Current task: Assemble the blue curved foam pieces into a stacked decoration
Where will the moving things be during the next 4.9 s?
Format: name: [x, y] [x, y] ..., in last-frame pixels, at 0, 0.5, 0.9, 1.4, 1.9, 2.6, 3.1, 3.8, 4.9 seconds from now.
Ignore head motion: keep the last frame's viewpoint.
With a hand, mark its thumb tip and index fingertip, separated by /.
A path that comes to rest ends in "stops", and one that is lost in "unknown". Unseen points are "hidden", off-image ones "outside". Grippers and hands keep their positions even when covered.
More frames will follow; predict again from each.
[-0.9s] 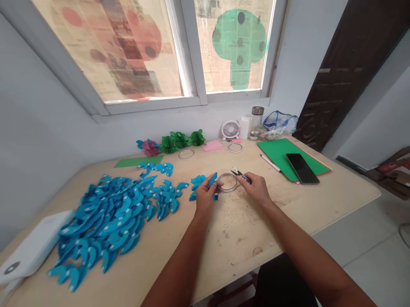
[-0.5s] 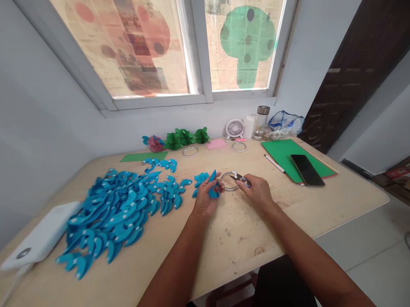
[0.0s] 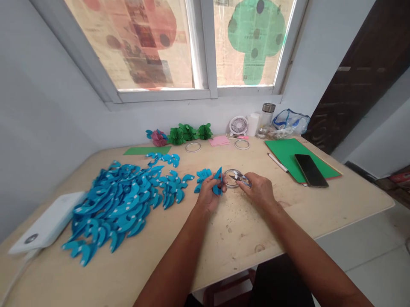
left hand: [222, 181]/[224, 177] [223, 183]/[223, 179] [221, 181]/[223, 177] [228, 178]/[227, 175] [229, 177]/[226, 183] [228, 177]/[225, 183] [225, 176]/[224, 181] [228, 175]/[231, 178] [232, 177]/[233, 180]
right hand: [239, 182]/[244, 181] [240, 182]/[244, 185] [239, 182]/[243, 189] [239, 185]/[241, 189] stops

